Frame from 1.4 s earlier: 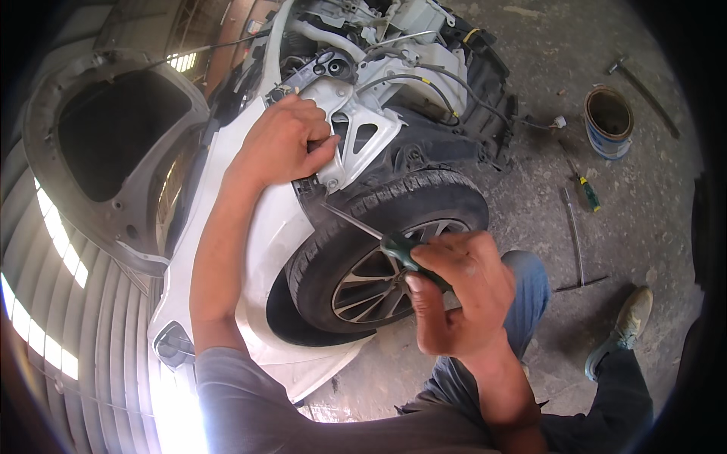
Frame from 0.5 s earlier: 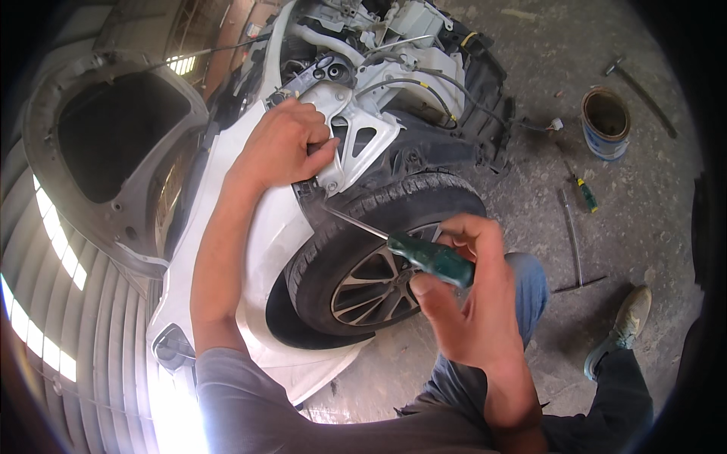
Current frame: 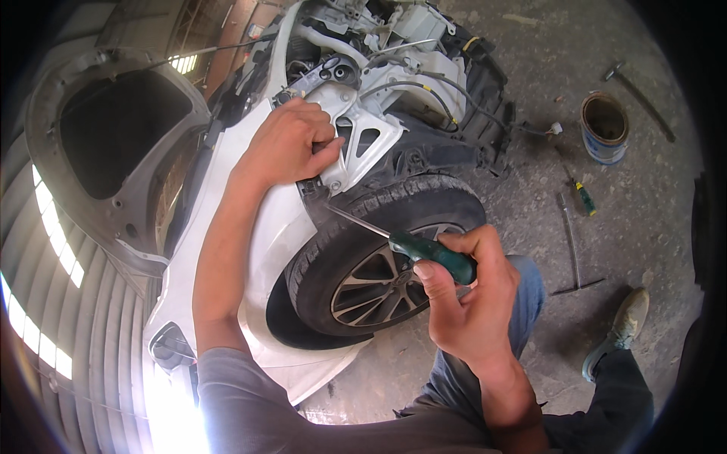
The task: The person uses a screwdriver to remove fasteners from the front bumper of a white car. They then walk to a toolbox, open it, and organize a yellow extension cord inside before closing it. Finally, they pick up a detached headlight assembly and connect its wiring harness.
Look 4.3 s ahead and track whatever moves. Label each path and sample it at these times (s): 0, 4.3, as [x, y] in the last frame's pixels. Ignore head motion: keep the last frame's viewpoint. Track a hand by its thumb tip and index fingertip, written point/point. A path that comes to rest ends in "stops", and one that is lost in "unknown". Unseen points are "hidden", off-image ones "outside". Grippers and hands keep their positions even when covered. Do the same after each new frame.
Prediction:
right hand: [422, 265]/[446, 252] [619, 184]/[618, 187]

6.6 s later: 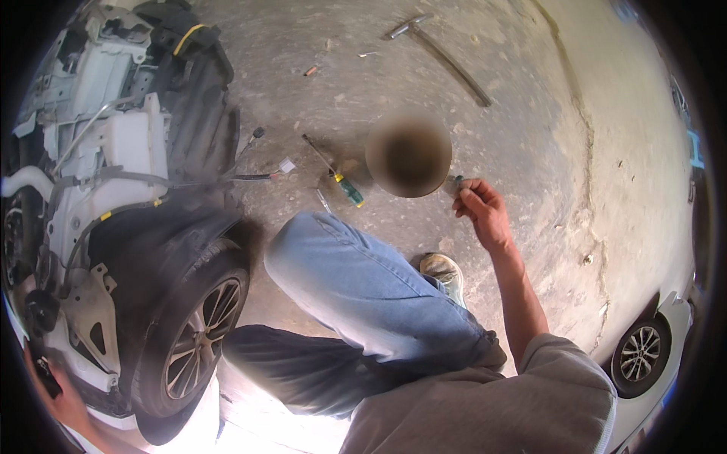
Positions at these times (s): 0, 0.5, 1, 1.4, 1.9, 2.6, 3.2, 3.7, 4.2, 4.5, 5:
large green-handled screwdriver: [457, 185] [457, 248] [457, 248] [457, 248] [463, 206] [479, 230] hidden [166, 453] hidden hidden hidden
small metal screw: hidden hidden hidden hidden hidden hidden hidden hidden [259, 371] [213, 381] [198, 370]
right hand: [465, 190]/[459, 187] [411, 167]/[408, 164] [386, 161]/[381, 159] [389, 163]/[391, 154] [477, 196]/[480, 192] [488, 181]/[488, 175] [289, 316]/[281, 296] [262, 374]/[241, 378] [184, 381]/[119, 280] [187, 374]/[176, 210] [233, 371]/[267, 212]

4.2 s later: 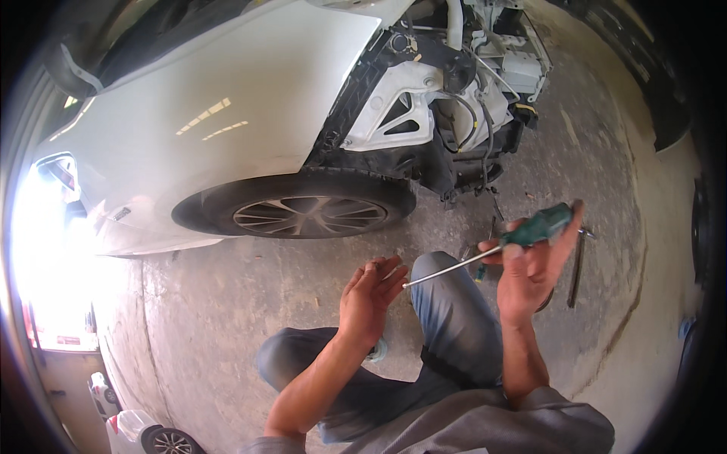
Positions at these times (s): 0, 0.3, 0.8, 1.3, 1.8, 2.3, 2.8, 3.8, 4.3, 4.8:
large green-handled screwdriver: [509, 242] [559, 265] [646, 301] [563, 247] [506, 203] [521, 194] [504, 193] [485, 175] [477, 171] [499, 157]
small metal screw: [404, 285] [411, 253] [429, 238] [420, 117] [397, 64] [394, 53] [392, 59] [396, 54] [402, 57] [398, 50]
left hand: [372, 266]/[385, 260] [402, 253]/[419, 245] [422, 235]/[435, 227] [408, 113]/[424, 108] [385, 84]/[419, 77] [357, 72]/[397, 57] [374, 64]/[377, 48] [358, 69]/[406, 55] [352, 69]/[399, 57] [414, 78]/[453, 79]
right hand: [513, 243]/[572, 207] [546, 248]/[592, 229] [567, 268]/[604, 255] [512, 256]/[531, 234] [499, 219]/[507, 197] [512, 226]/[521, 201] [510, 222]/[520, 198] [475, 214]/[505, 198] [468, 224]/[514, 209] [524, 232]/[466, 222]

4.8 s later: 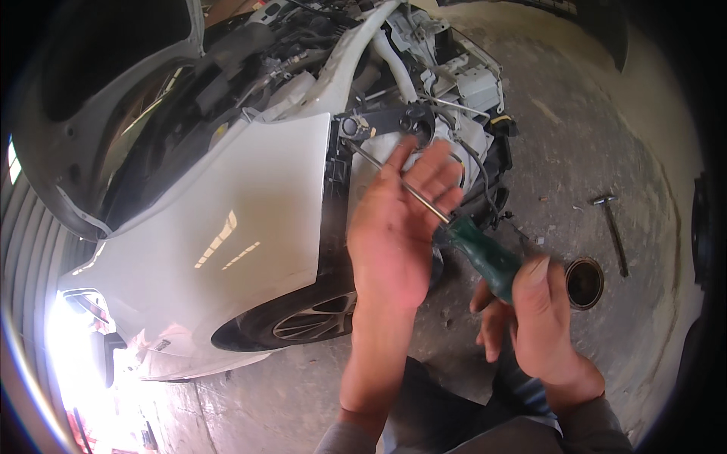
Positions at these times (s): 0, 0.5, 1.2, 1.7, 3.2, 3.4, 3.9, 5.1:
large green-handled screwdriver: [453, 226] [447, 224] [451, 216] [458, 217] [464, 214] [448, 223] [449, 221] [463, 197]
small metal screw: [346, 143] [342, 140] [354, 129] [355, 146] [350, 143] [341, 149] hidden hidden
left hand: [374, 162]/[412, 141] [375, 167]/[397, 155] [374, 161]/[393, 151] [384, 163]/[408, 152] [390, 168]/[413, 155] [380, 173]/[400, 157] [386, 166]/[403, 151] [398, 148]/[412, 138]
right hand: [531, 261]/[479, 272] [477, 294]/[492, 235] [483, 258]/[478, 193] [484, 239]/[468, 191] [508, 221]/[460, 220] [494, 252]/[471, 220] [485, 253]/[464, 206] [484, 235]/[476, 184]

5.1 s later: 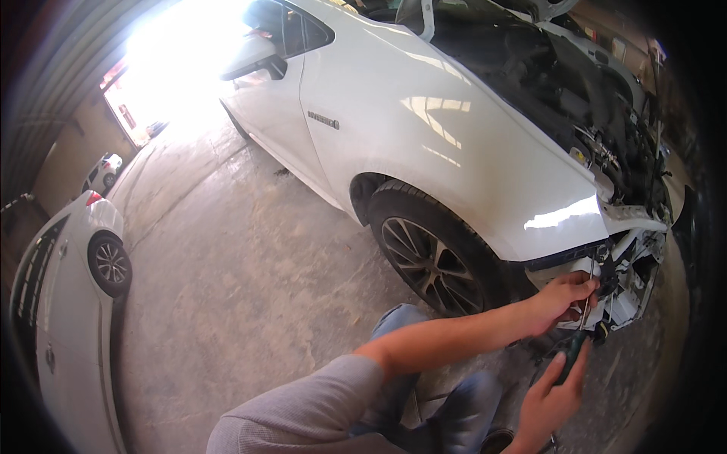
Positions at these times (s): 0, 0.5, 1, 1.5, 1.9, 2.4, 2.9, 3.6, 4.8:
large green-handled screwdriver: [579, 334] [566, 340] [573, 330] [574, 332] [572, 333] [571, 331] [567, 334] [571, 329] [556, 377]
left hand: [593, 281]/[598, 286] [591, 286]/[596, 290] [584, 278]/[590, 282] [587, 282]/[592, 287] [586, 282]/[590, 288] [584, 278]/[590, 284] [584, 278]/[590, 285] [583, 273]/[591, 279] [545, 250]/[560, 265]
right hand: [571, 356]/[588, 338] [574, 353]/[565, 331] [561, 356]/[589, 337] [583, 359]/[574, 339] [565, 350]/[583, 329] [580, 352]/[581, 327] [561, 350]/[577, 327] [557, 352]/[586, 326] [540, 395]/[561, 374]

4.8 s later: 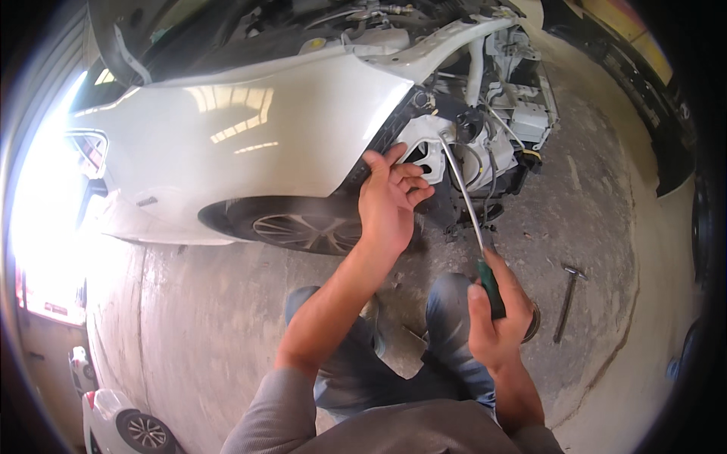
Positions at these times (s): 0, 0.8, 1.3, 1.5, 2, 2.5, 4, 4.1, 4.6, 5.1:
large green-handled screwdriver: [483, 259] [496, 375] hidden hidden hidden hidden [458, 383] [458, 383] [458, 383] hidden
left hand: [367, 151]/[406, 146] [461, 325]/[466, 308] [460, 334]/[468, 315] [453, 330]/[463, 310] [441, 322]/[448, 311] [438, 324]/[443, 322] [397, 380]/[392, 369] [407, 349]/[390, 346] [331, 386]/[329, 387] [524, 403]/[509, 410]
right hand: [479, 287]/[487, 251] [497, 382]/[502, 368] [492, 363]/[492, 356] [496, 358]/[496, 352] [462, 298]/[461, 285] [437, 296]/[423, 291] [442, 418]/[437, 404] outside outside unknown

